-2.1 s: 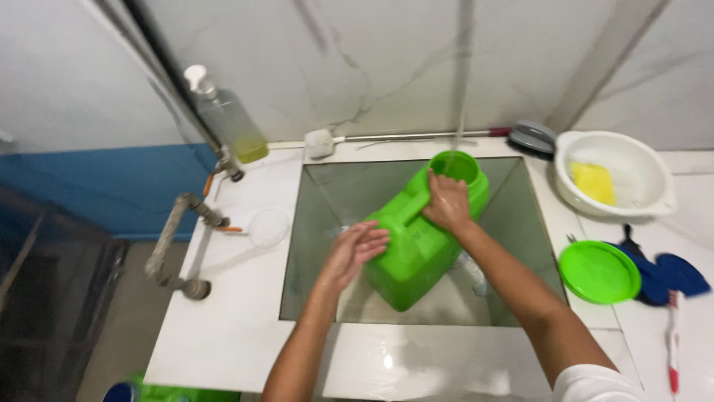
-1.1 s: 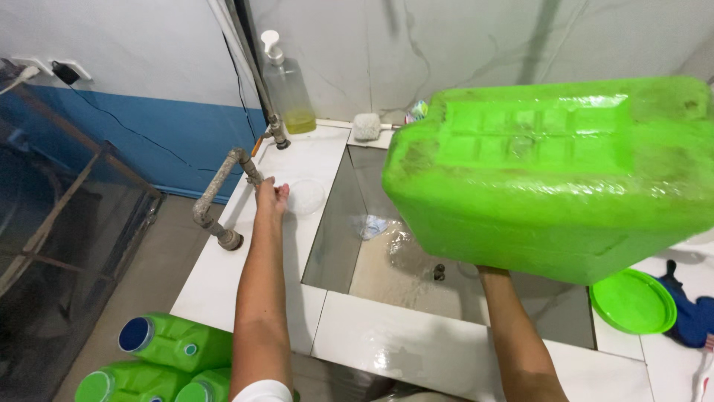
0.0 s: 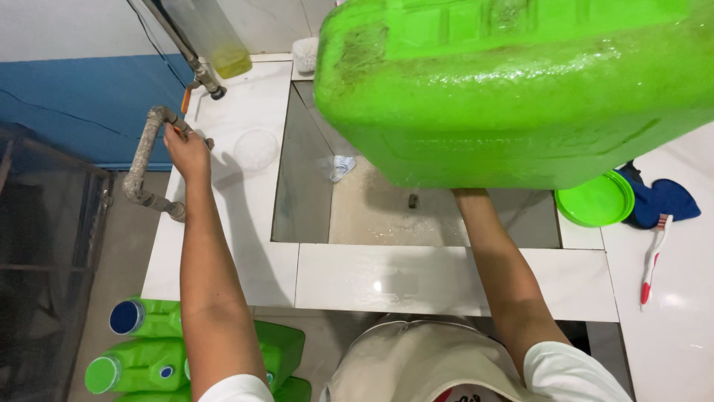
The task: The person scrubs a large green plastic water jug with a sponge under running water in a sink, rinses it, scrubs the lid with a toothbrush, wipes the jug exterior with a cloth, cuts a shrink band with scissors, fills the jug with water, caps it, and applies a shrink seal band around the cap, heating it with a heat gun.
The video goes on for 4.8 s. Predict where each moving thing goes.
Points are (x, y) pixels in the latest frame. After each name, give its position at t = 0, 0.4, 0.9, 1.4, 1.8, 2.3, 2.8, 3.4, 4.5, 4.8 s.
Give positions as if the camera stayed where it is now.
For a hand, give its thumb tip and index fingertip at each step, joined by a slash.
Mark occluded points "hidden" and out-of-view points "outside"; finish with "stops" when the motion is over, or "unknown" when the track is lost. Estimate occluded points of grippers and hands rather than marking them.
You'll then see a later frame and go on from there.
large green plastic jug: (513, 89) (506, 85) (488, 79) (424, 59) (329, 44) (424, 40) outside outside outside outside
round green lid: (595, 198) (595, 198) (595, 198) (595, 198) (595, 198) (595, 198) (595, 198) (595, 198) (614, 178) (606, 170)
orange valve handle: (185, 136) (200, 139) (218, 143) stops
left hand: (189, 121)/(164, 109) (247, 138)/(224, 133) (318, 83)/(335, 62) (297, 122)/(324, 92) (243, 97)/(270, 69) (288, 90)/(312, 54) outside/(686, 91) outside (598, 203)/(618, 185) (576, 198)/(582, 197)
right hand: (448, 123)/(437, 116) (457, 116)/(445, 111) (478, 103)/(467, 97) (513, 88)/(496, 84) (478, 121)/(488, 103) (564, 154)/(549, 136) outside outside outside outside

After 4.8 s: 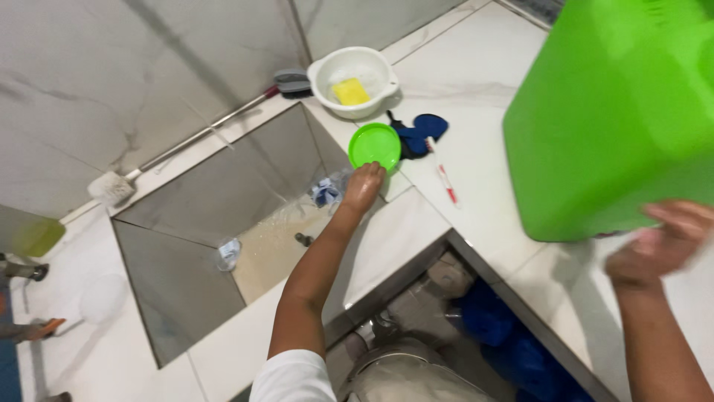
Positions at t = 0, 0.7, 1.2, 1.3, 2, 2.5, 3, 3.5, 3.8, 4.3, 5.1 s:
round green lid: (374, 148) (265, 141) (276, 170) (270, 175) (255, 180) (259, 103) (266, 111) (264, 114) (277, 147) (253, 162) (248, 148)
red and white toothbrush: (442, 172) (468, 163) (319, 137) (311, 137) (296, 148) (310, 129) (284, 140) (325, 124) (280, 163) (254, 130) (242, 128)
left hand: (380, 175)/(384, 173) (255, 130)/(262, 130) (274, 175)/(277, 159) (265, 182)/(268, 165) (245, 181)/(253, 155) (245, 112)/(248, 105) (237, 116)/(261, 100) (247, 121)/(256, 110) (247, 139)/(292, 141) (228, 149)/(250, 136) (226, 143)/(220, 137)
right hand: (622, 216)/(634, 204) (460, 168)/(477, 163) (333, 149)/(331, 139) (330, 147)/(323, 138) (311, 157)/(297, 148) (326, 149)/(319, 129) (317, 154)/(297, 136) (330, 136)/(327, 120) (297, 175)/(284, 154) (295, 134)/(272, 128) (255, 136)/(267, 137)

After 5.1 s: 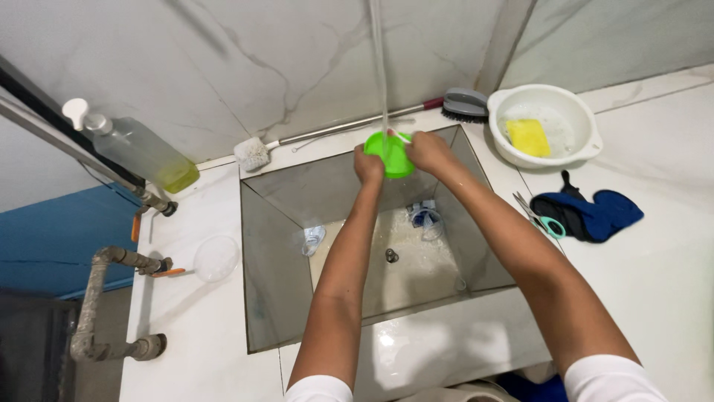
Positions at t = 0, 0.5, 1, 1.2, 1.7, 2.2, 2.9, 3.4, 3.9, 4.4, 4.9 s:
round green lid: (389, 154) (405, 184) (466, 222) (618, 371) outside stops
red and white toothbrush: (403, 138) (423, 135) (597, 283) outside outside (557, 331) (590, 302) stops
blue and black cloth: (587, 213) (587, 213) (587, 213) (587, 213) (587, 213) (587, 213) (520, 153) (377, 167) (432, 168) (434, 182) (432, 204)
left hand: (369, 142)/(365, 133) (393, 173)/(390, 160) (454, 203)/(451, 187) (625, 324)/(613, 315) outside (530, 283)/(521, 298) (491, 159)/(484, 143) (396, 178)/(388, 163) (436, 162)/(440, 140) (446, 180)/(449, 172) (452, 226)/(444, 225)
right hand: (402, 145)/(412, 148) (421, 151)/(420, 155) (574, 282)/(575, 270) outside/(708, 401) outside (564, 268)/(575, 246) (520, 146)/(533, 135) (368, 130)/(372, 135) (455, 146)/(432, 155) (432, 164)/(424, 149) (428, 170)/(429, 190)

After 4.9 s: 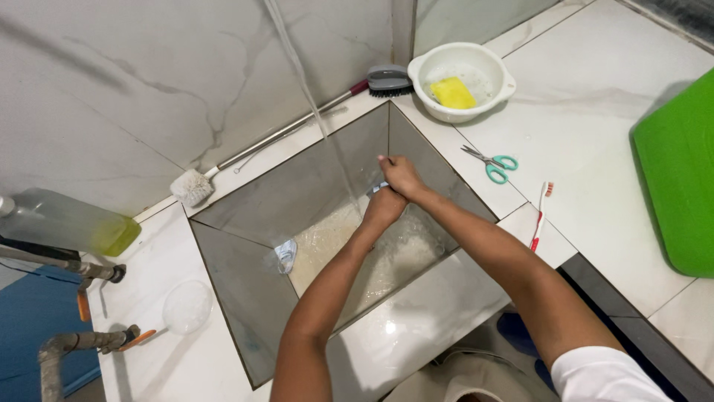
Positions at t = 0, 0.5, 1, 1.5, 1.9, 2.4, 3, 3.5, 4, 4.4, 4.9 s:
blue and black cloth: (386, 182) (410, 180) (432, 181) (584, 208) outside (651, 161) outside outside outside outside outside
left hand: (411, 198)/(403, 200) (395, 179)/(385, 182) (419, 123)/(430, 145) (560, 168)/(548, 145) (536, 182)/(533, 161) (513, 178)/(509, 154) (490, 178)/(486, 158) (529, 185)/(529, 166) (589, 201)/(594, 185) outside outside/(675, 164)
right hand: (373, 152)/(379, 170) (431, 165)/(438, 159) (450, 189)/(435, 176) (629, 187)/(592, 166) (677, 104)/(711, 66) (623, 144)/(652, 120) (712, 143)/outside outside outside outside outside

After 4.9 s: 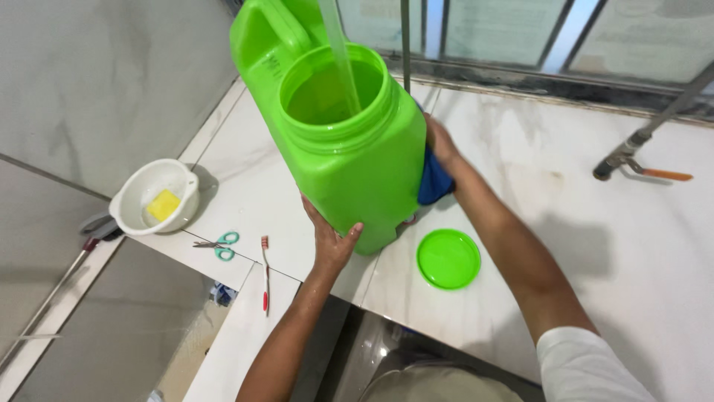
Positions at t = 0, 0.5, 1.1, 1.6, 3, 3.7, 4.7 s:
blue and black cloth: (434, 173) (424, 187) (413, 202) (253, 296) hidden hidden (200, 233)
white and blue shrink band: hidden hidden hidden hidden outside outside (25, 365)
left hand: (363, 223)/(301, 191) (360, 229)/(300, 196) (356, 217)/(308, 182) (221, 369)/(219, 340) outside outside outside
right hand: (413, 107)/(396, 110) (351, 50)/(332, 62) (430, 165)/(418, 157) (284, 242)/(271, 238) outside outside (223, 195)/(217, 189)

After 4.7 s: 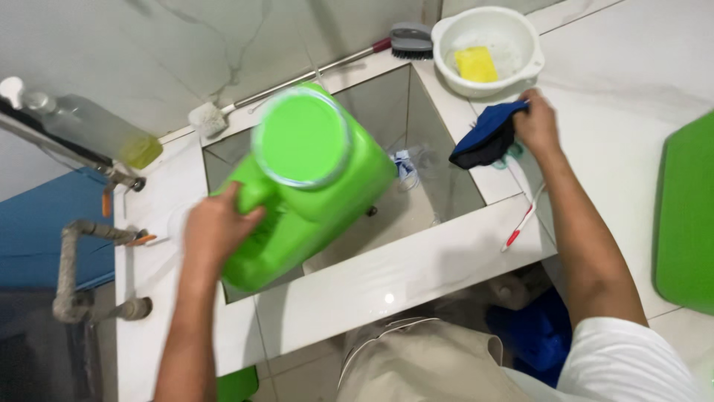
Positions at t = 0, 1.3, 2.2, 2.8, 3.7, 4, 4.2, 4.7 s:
blue and black cloth: (489, 136) (533, 108) stops
teal-handled scissors: (508, 156) (451, 198) (447, 155) (427, 158) (461, 180) (458, 196) (452, 181) (416, 164)
large green plastic jug: (303, 190) (383, 206) (386, 206) (384, 207) (382, 207) (377, 208) stops
white and blue shrink band: (301, 137) (438, 194) (439, 193) (438, 196) (436, 197) (433, 197) (433, 196) (427, 201)
left hand: (259, 212)/(238, 192) (386, 220)/(384, 212) (385, 213)/(385, 208) (386, 218)/(385, 211) (384, 222)/(382, 215) (381, 223)/(379, 214) (382, 225)/(378, 214) (378, 227)/(373, 217)
right hand: (521, 109)/(521, 98) (466, 185)/(452, 217) (450, 162)/(458, 148) (441, 168)/(441, 153) (460, 163)/(459, 191) (472, 184)/(455, 217) (473, 163)/(460, 182) (436, 171)/(433, 155)

